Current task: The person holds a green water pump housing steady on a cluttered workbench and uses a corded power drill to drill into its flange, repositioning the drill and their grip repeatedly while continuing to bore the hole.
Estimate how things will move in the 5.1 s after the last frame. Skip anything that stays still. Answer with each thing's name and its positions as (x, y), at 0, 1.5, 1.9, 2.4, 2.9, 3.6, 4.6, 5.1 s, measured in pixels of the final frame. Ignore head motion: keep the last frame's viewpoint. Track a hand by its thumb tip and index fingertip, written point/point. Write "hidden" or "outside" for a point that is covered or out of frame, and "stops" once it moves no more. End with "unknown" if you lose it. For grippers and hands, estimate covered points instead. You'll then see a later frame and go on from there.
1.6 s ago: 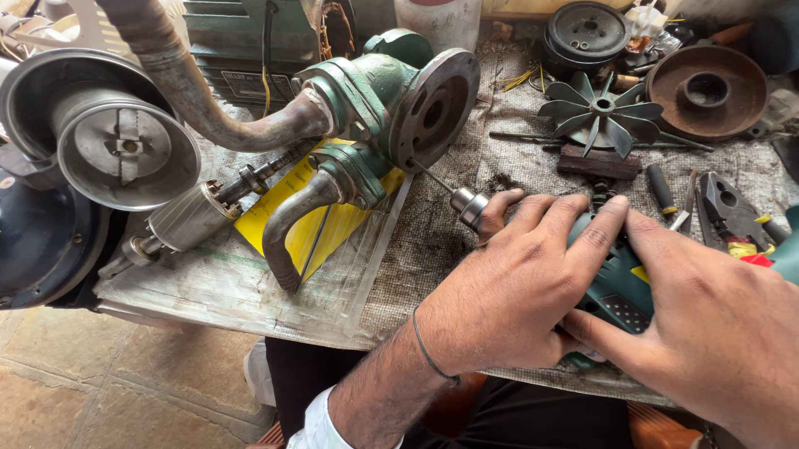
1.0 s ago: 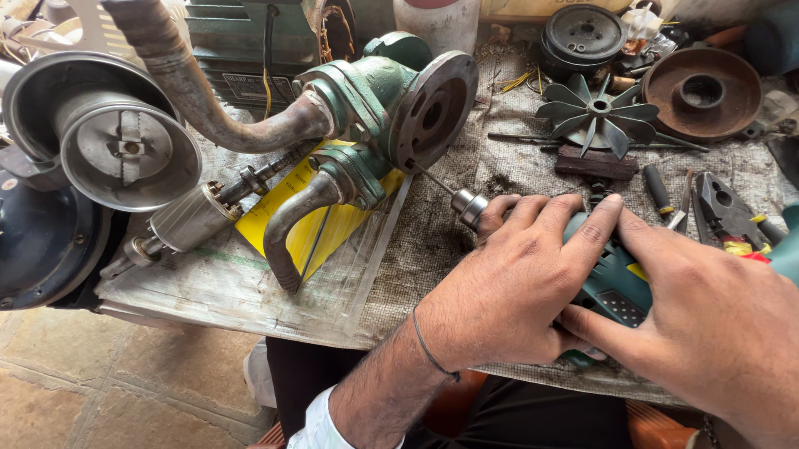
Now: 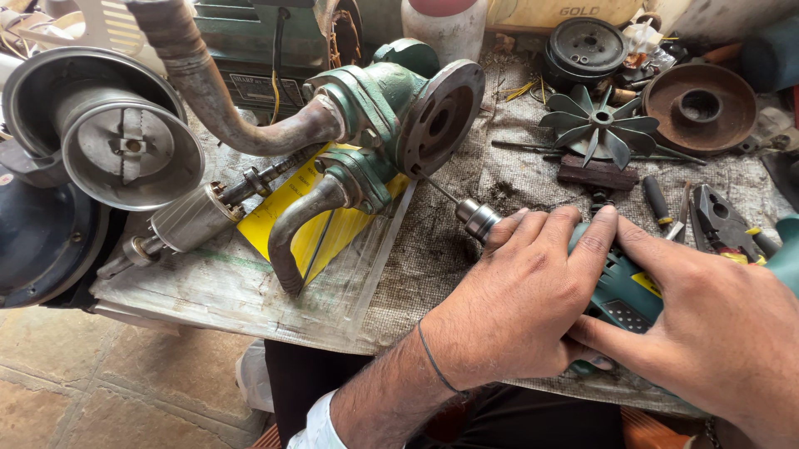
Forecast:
left hand: (590, 362)/(605, 205) (586, 352)/(606, 209) (578, 350)/(604, 209) (579, 350)/(603, 207) (586, 356)/(602, 208) (582, 348)/(602, 208) (588, 350)/(599, 209) (590, 352)/(600, 212)
right hand: (567, 325)/(620, 227) (566, 326)/(617, 226) (574, 325)/(619, 221) (568, 324)/(620, 222) (570, 319)/(622, 223) (576, 320)/(623, 222) (582, 322)/(622, 217) (587, 323)/(623, 217)

